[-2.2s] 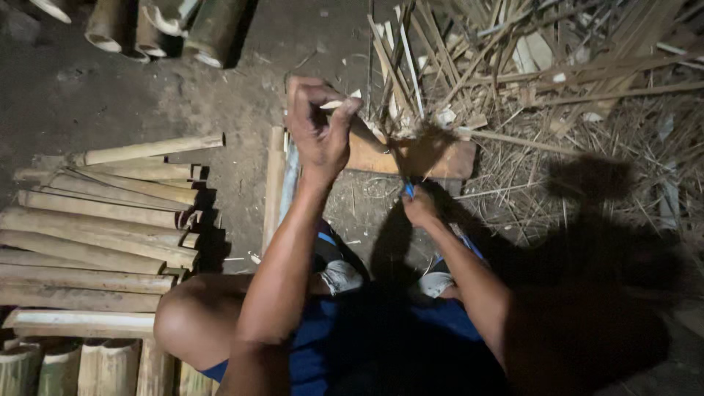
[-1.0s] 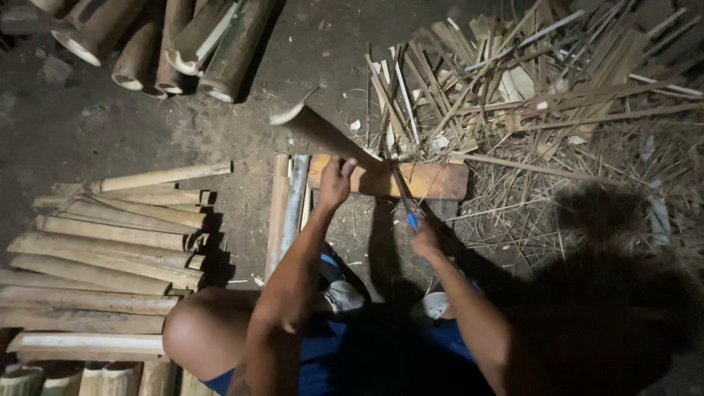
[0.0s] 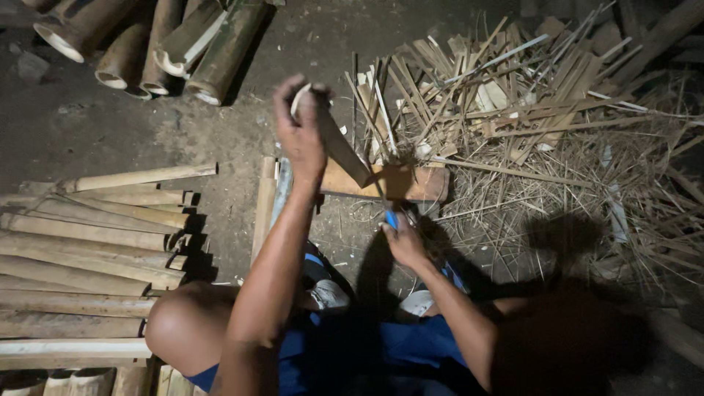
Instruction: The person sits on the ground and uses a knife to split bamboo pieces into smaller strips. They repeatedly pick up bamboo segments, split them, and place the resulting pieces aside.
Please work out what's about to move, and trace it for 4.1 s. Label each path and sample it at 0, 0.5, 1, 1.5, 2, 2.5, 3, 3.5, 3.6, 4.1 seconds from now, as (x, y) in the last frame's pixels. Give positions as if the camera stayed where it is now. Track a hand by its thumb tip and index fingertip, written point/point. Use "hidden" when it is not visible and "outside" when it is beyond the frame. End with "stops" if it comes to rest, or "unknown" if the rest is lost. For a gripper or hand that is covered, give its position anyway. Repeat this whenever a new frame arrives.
machete with blue handle: (383, 198) (384, 204) (386, 206) (359, 177) (353, 177) (380, 194) (318, 183) (233, 237) (230, 240) (249, 228)
curved tan bamboo slat: (339, 143) (311, 167) (322, 165) (337, 146) (321, 146) (296, 147) (224, 140) (121, 239) (105, 249) (88, 251)
left hand: (310, 104)/(314, 95) (255, 125)/(279, 129) (276, 119)/(297, 130) (336, 127)/(297, 94) (314, 116)/(252, 93) (319, 147)/(290, 141) (283, 202)/(260, 198) (187, 250)/(170, 264) (168, 250)/(145, 275) (262, 246)/(253, 245)
right hand: (384, 224)/(393, 209) (380, 218)/(391, 202) (382, 228)/(390, 219) (372, 218)/(379, 207) (365, 227)/(375, 207) (384, 227)/(392, 214) (343, 223)/(348, 212) (276, 260)/(281, 253) (272, 260)/(276, 252) (291, 255)/(295, 245)

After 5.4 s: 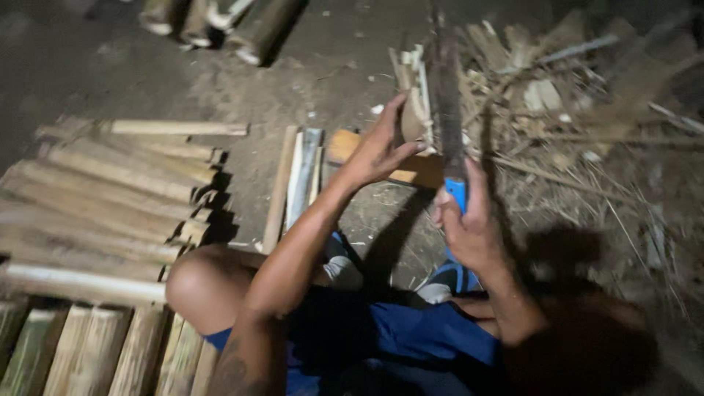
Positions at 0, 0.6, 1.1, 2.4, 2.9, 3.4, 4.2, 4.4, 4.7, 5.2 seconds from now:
machete with blue handle: (450, 116) (449, 115) (453, 119) (451, 83) (393, 121) (403, 191) (414, 179) (426, 151) (414, 176) (479, 89)
bamboo slat with pale inner face: (415, 119) (433, 142) (440, 141) (440, 111) (409, 120) (351, 231) (384, 87) (411, 65) (399, 73) (399, 64)
left hand: (421, 147)/(403, 93) (427, 170)/(425, 121) (432, 167)/(424, 120) outside (398, 42)/(374, 32) (359, 105)/(350, 112) (377, 53)/(386, 40) (415, 55)/(404, 22) (401, 57)/(383, 23) (385, 52)/(372, 11)
right hand: (449, 196)/(462, 158) (450, 196)/(466, 164) (456, 184)/(473, 156) (474, 153)/(485, 142) (429, 166)/(437, 151) (411, 189)/(413, 176) (413, 197)/(423, 182) (423, 177)/(430, 159) (418, 201)/(421, 192) (436, 157)/(440, 153)

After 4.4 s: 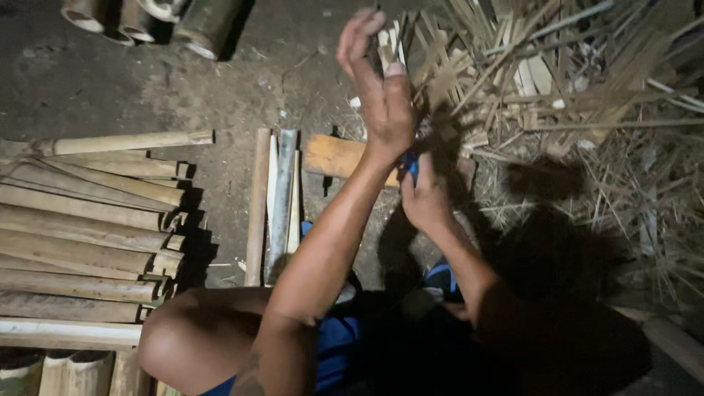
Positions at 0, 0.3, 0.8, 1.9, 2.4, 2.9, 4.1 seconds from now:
machete with blue handle: (411, 154) (399, 174) (466, 87) (391, 179) (402, 196) (394, 186) (370, 156)
bamboo slat with pale inner face: (391, 93) (373, 109) (367, 102) (370, 162) (349, 166) (340, 159) (348, 146)
left hand: (394, 69)/(378, 28) (377, 72)/(352, 32) (357, 68)/(338, 18) (361, 141)/(358, 134) (324, 127)/(318, 123) (295, 117)/(295, 114) (336, 127)/(316, 124)
right hand: (409, 183)/(416, 162) (406, 201)/(408, 192) (422, 164)/(427, 158) (400, 225)/(413, 195) (401, 213)/(410, 195) (391, 209)/(404, 189) (388, 212)/(397, 196)

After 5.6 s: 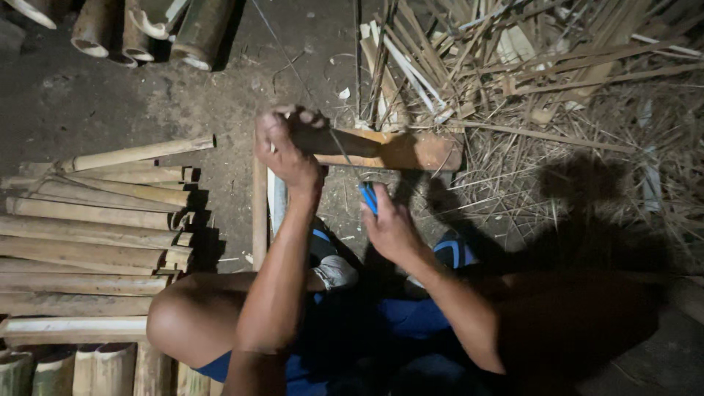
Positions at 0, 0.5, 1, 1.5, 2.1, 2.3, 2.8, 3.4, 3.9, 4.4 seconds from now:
machete with blue handle: (343, 152) (360, 164) (373, 152) (386, 155) (393, 156) (375, 156) (254, 198) (234, 211) (292, 185) (322, 129)
bamboo slat with pale inner face: (330, 141) (320, 138) (327, 127) (334, 109) (304, 117) (269, 85) (168, 202) (87, 224) hidden hidden
brownish bamboo slat: (260, 209) (260, 209) (260, 209) (260, 209) (260, 209) (260, 209) (260, 209) (260, 209) (220, 213) (120, 113)
left hand: (269, 116)/(289, 108) (270, 112)/(293, 117) (323, 111)/(283, 89) (319, 73)/(280, 64) (327, 114)/(305, 108) (294, 107)/(279, 101) (224, 214)/(208, 225) (210, 230)/(190, 230) (283, 232)/(275, 230) (265, 135)/(236, 132)
right hand: (368, 206)/(376, 188) (382, 207)/(389, 197) (391, 196)/(400, 181) (389, 180)/(398, 165) (399, 190)/(404, 174) (389, 199)/(394, 186) (302, 229)/(305, 216) (284, 239)/(288, 229) (332, 227)/(335, 218) (341, 194)/(344, 191)

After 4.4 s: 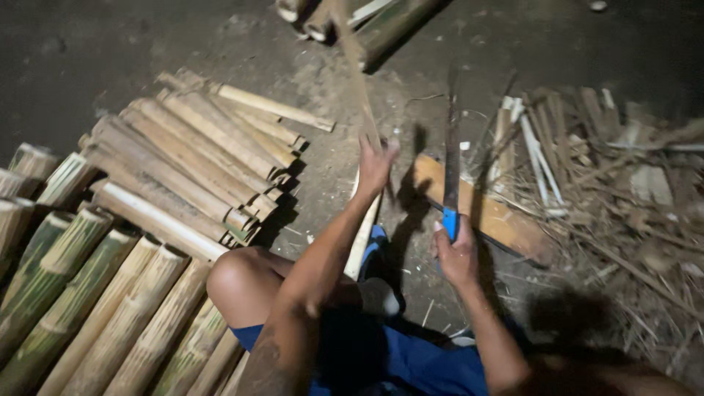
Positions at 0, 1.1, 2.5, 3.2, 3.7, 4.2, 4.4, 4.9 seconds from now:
machete with blue handle: (452, 165) (615, 190) (627, 161) (521, 194) (502, 223) (492, 223) (512, 206) (502, 196)
brownish bamboo slat: (359, 82) (579, 216) (592, 194) (571, 189) (569, 153) (585, 144) (574, 143) (574, 144)
left hand: (394, 144)/(368, 129) (560, 235)/(585, 185) (619, 43)/(591, 40) (566, 144)/(562, 137) (587, 123)/(601, 103) (597, 114)/(605, 83) (580, 102)/(593, 94) (579, 101)/(580, 108)
right hand: (438, 227)/(440, 227) (581, 278)/(594, 249) (621, 248)/(635, 233) (520, 238)/(530, 229) (498, 241)/(512, 226) (487, 240)/(495, 233) (512, 225)/(523, 216) (499, 224)/(517, 212)

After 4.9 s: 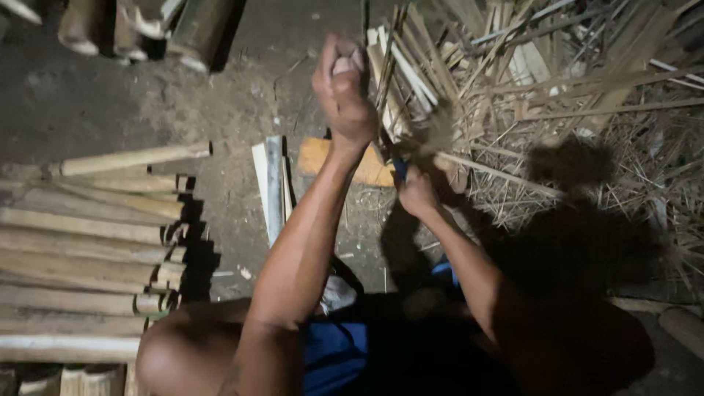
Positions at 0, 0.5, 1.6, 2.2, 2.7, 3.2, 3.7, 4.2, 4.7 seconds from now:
machete with blue handle: (389, 148) (433, 178) (362, 174) (372, 200) (352, 182) (387, 187) (375, 175) (392, 195) (396, 186)
brownish bamboo slat: (365, 110) (363, 131) (326, 181) (317, 177) (332, 165) (330, 166) (333, 175) (355, 231) (325, 129)
left hand: (345, 63)/(362, 63) (335, 81)/(338, 70) (311, 161)/(298, 156) (269, 144)/(262, 139) (312, 133)/(292, 139) (312, 137)/(296, 140) (317, 158)/(308, 151) (350, 187)/(344, 171) (338, 139)/(346, 120)
right hand: (400, 176)/(410, 156) (441, 197)/(446, 187) (381, 227)/(388, 212) (371, 220)/(380, 203) (364, 226)/(373, 207) (389, 217)/(400, 205) (385, 224)/(394, 209) (398, 222)/(405, 216) (397, 219)/(409, 211)

